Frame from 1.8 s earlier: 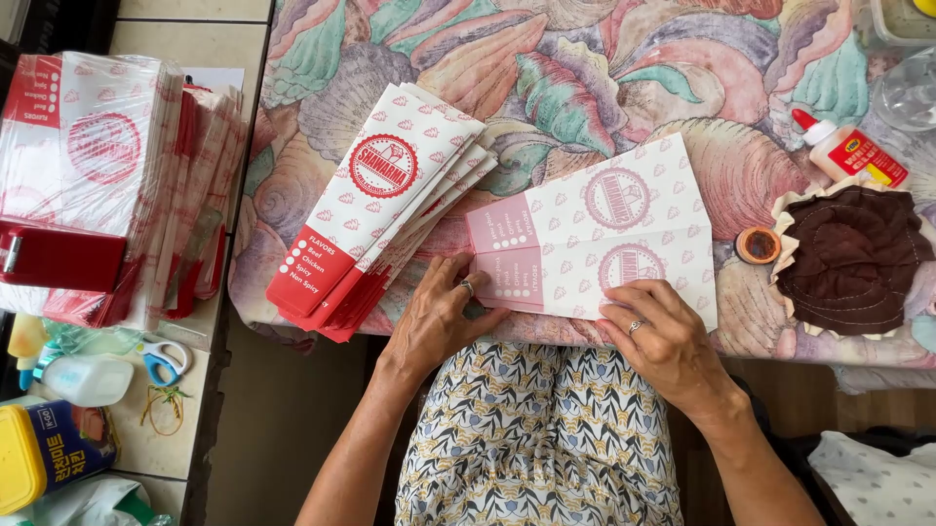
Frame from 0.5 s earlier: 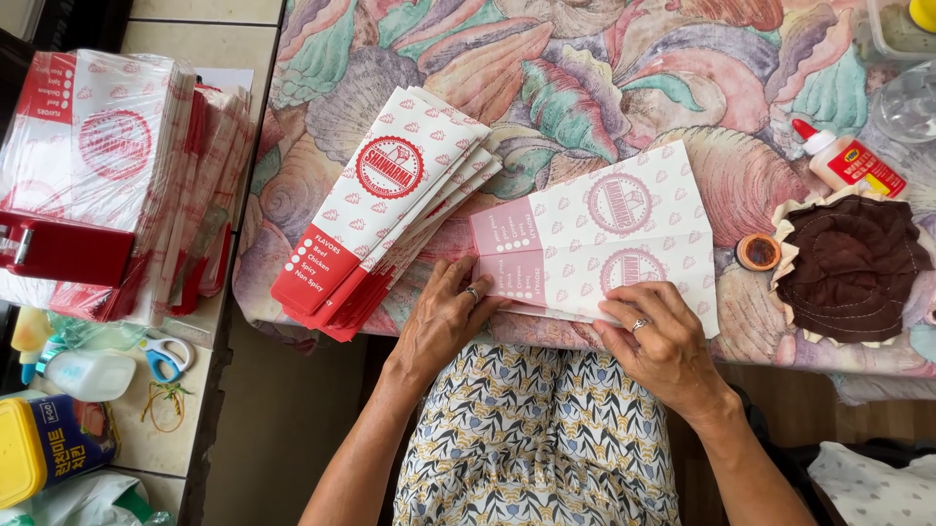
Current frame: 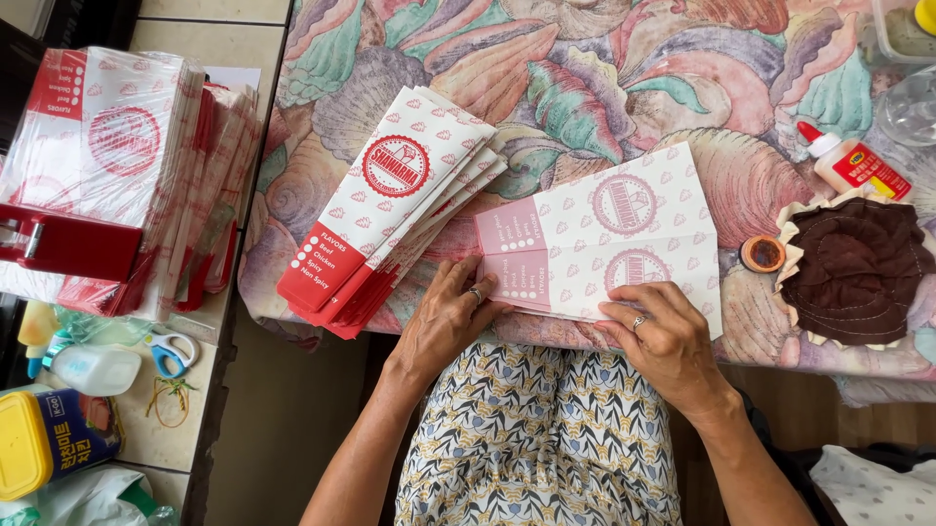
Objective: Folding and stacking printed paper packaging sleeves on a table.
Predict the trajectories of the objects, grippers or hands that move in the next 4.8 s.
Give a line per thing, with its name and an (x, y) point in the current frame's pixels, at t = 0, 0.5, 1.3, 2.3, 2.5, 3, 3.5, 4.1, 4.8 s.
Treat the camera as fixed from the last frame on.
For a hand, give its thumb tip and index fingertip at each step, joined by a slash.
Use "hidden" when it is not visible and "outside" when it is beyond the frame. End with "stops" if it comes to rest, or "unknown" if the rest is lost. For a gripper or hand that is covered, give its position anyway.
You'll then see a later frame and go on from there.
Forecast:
left hand: (510, 304)/(498, 277) (507, 308)/(497, 278) (498, 299)/(493, 280) (494, 299)/(495, 296) (492, 298)/(493, 296) (496, 290)/(493, 295) (499, 292)/(492, 297) (512, 314)/(504, 322) (549, 359)/(552, 304)
right hand: (602, 320)/(604, 309) (604, 314)/(604, 308) (600, 314)/(601, 308) (552, 310)/(556, 304) (553, 309)/(557, 310) (557, 302)/(561, 308) (559, 300)/(563, 305) (562, 299)/(564, 302) (596, 309)/(597, 312)

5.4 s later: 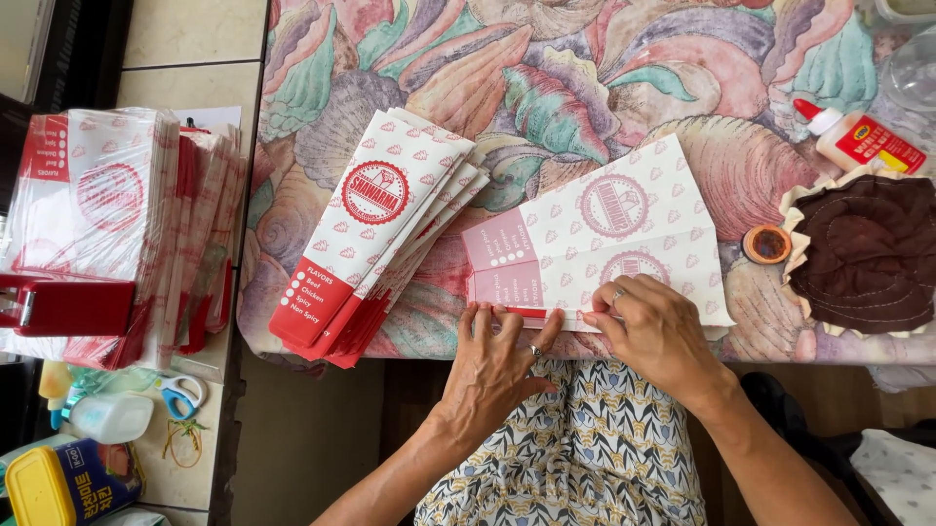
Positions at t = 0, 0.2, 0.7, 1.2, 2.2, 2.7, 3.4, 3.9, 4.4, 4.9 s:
small round orange cap: (766, 244) (766, 244) (766, 244) (766, 244) (766, 244) (768, 247) (721, 331) (730, 332) (629, 327) (553, 313)
left hand: (556, 393)/(559, 308) (552, 397)/(564, 311) (552, 396)/(583, 310) (551, 392)/(578, 311) (548, 378)/(575, 310) (552, 375)/(579, 312) (550, 371)/(578, 311) (551, 371)/(579, 311) (552, 359)/(530, 312) (549, 354)/(527, 302)
right hand: (594, 316)/(603, 311) (627, 323)/(633, 316) (624, 316)/(641, 323) (657, 327)/(668, 318) (691, 320)/(709, 313) (748, 263)/(760, 245) (705, 342)/(708, 325) (722, 341)/(723, 321) (612, 340)/(608, 311) (542, 331)/(539, 293)

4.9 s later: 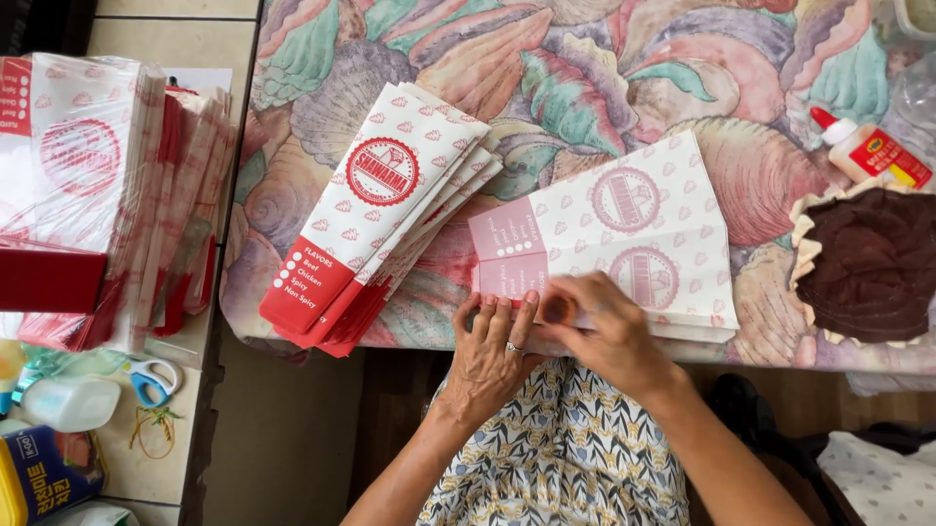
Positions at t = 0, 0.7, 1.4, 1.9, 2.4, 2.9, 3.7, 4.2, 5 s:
small round orange cap: (556, 308) (505, 299) (453, 289) (440, 289) stops
left hand: (550, 349)/(534, 296) (583, 334)/(574, 317) (479, 297)/(478, 298) (478, 374)/(487, 371) (511, 373)/(504, 375) (481, 380)/(482, 375) (467, 342)/(479, 333) (395, 381)/(386, 379) (588, 354)/(578, 319)
right hand: (546, 326)/(548, 286) (594, 329)/(596, 314) (593, 330)/(594, 315) (589, 335)/(595, 314) (590, 329)/(596, 310) (593, 328)/(598, 310) (596, 333)/(599, 313) (592, 334)/(600, 310) (614, 317)/(602, 304)

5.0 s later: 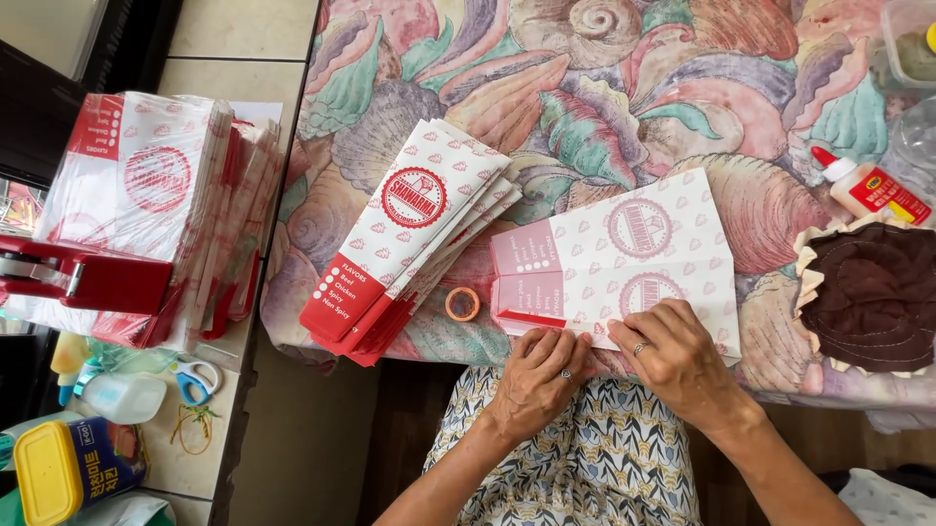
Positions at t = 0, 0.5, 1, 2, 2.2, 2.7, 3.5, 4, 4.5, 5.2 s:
red and white printed paper sleeve: (620, 266) (623, 255) (620, 254) (621, 288) (625, 289) (626, 288) (629, 297) stops
left hand: (599, 369)/(589, 335) (606, 359)/(584, 313) (604, 356)/(583, 313) (554, 333)/(568, 314) (541, 313)/(540, 311) (530, 310)/(529, 321) (534, 310)/(532, 322) (537, 299)/(548, 300) (537, 308)/(558, 305) (587, 357)/(599, 309)
right hand: (624, 336)/(612, 322) (619, 316)/(620, 309) (602, 201)/(607, 195) (608, 316)/(606, 311) (607, 316)/(607, 317) (672, 333)/(667, 333) (685, 341)/(680, 337) (701, 343)/(700, 338) (705, 348)/(703, 339) (670, 375)/(683, 343)

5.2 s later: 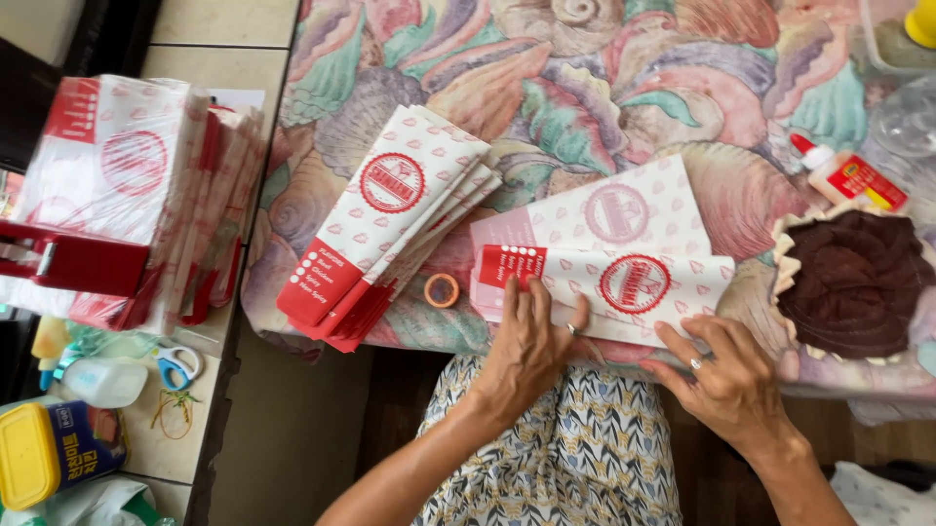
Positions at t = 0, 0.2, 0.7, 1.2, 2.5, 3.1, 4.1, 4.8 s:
red and white printed paper sleeve: (605, 285) (606, 288) (609, 291) (607, 284) (606, 285) (588, 291) stops
small round orange cap: (442, 291) (442, 291) (443, 297) (564, 261) (635, 247) (581, 259) (492, 252) (755, 271)
left hand: (566, 343)/(578, 295) (609, 387)/(604, 300) (601, 356)/(562, 277) (550, 348)/(603, 306) (574, 356)/(604, 313) (527, 371)/(589, 317) (536, 358)/(586, 316) (556, 358)/(585, 312)
right hand: (647, 361)/(660, 329) (653, 357)/(660, 328) (445, 312)/(446, 303) (555, 271)/(544, 248) (646, 261)/(614, 258) (579, 279)/(566, 259) (496, 270)/(483, 257) (737, 287)/(739, 260)

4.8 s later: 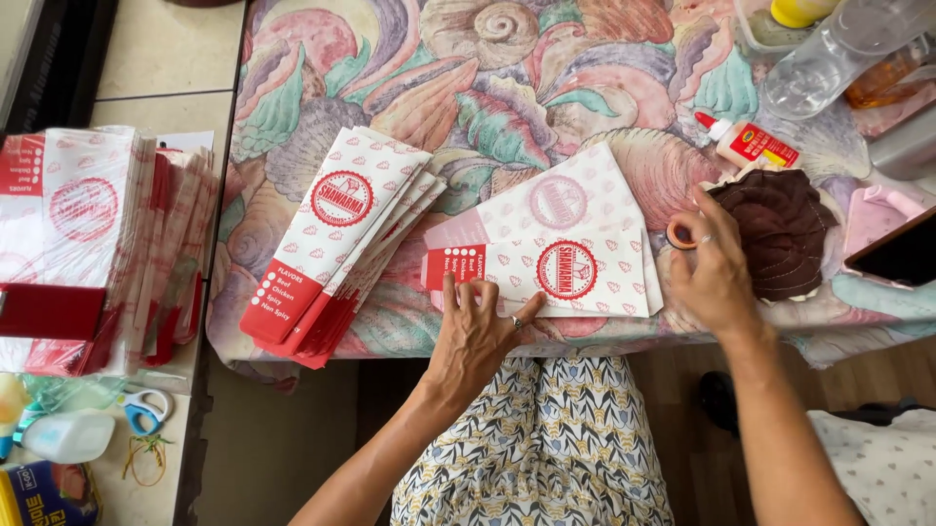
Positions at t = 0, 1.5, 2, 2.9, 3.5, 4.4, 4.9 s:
red and white printed paper sleeve: (541, 272) (538, 265) (325, 226) stops
left hand: (520, 341)/(539, 292) (492, 299)/(499, 303) (276, 235)/(275, 232) (453, 322)/(436, 255) (460, 316)/(439, 248) (460, 318)/(433, 247) (460, 319)/(431, 247)
right hand: (670, 249)/(667, 224) (626, 307)/(624, 287) (650, 280)/(656, 260) (626, 316)/(642, 257) (628, 315)/(644, 265) stops

